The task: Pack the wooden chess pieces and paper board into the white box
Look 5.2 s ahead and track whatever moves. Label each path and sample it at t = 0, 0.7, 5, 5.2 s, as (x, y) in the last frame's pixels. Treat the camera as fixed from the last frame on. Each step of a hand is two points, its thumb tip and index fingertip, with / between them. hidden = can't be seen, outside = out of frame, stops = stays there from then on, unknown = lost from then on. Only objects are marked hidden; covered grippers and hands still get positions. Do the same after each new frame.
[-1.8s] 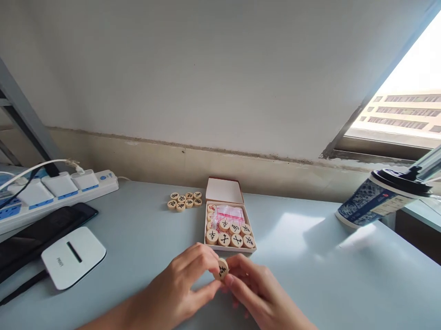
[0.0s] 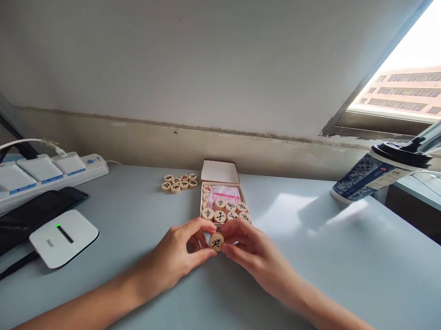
right hand: (224, 242)/(219, 239) (227, 243)/(221, 241) (278, 177)/(274, 173) (248, 194)/(244, 193)

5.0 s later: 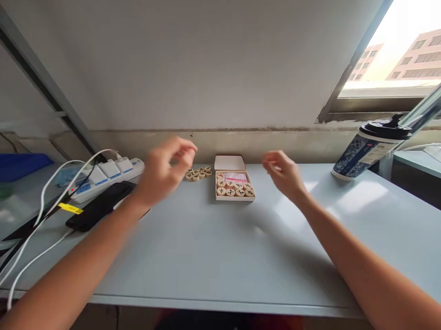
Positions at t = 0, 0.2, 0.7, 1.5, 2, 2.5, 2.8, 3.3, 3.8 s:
round wooden chess piece: (188, 177) (187, 178) (189, 181) (240, 216) (232, 215) (233, 213) (233, 210) (235, 207) (243, 177)
right hand: (267, 156)/(265, 154) (251, 174)/(248, 174) (246, 184)/(245, 183) (237, 210)/(243, 221) (232, 218)/(236, 219) (232, 222)/(238, 215) (234, 215)/(237, 214) (235, 216)/(239, 212) (242, 177)/(244, 177)

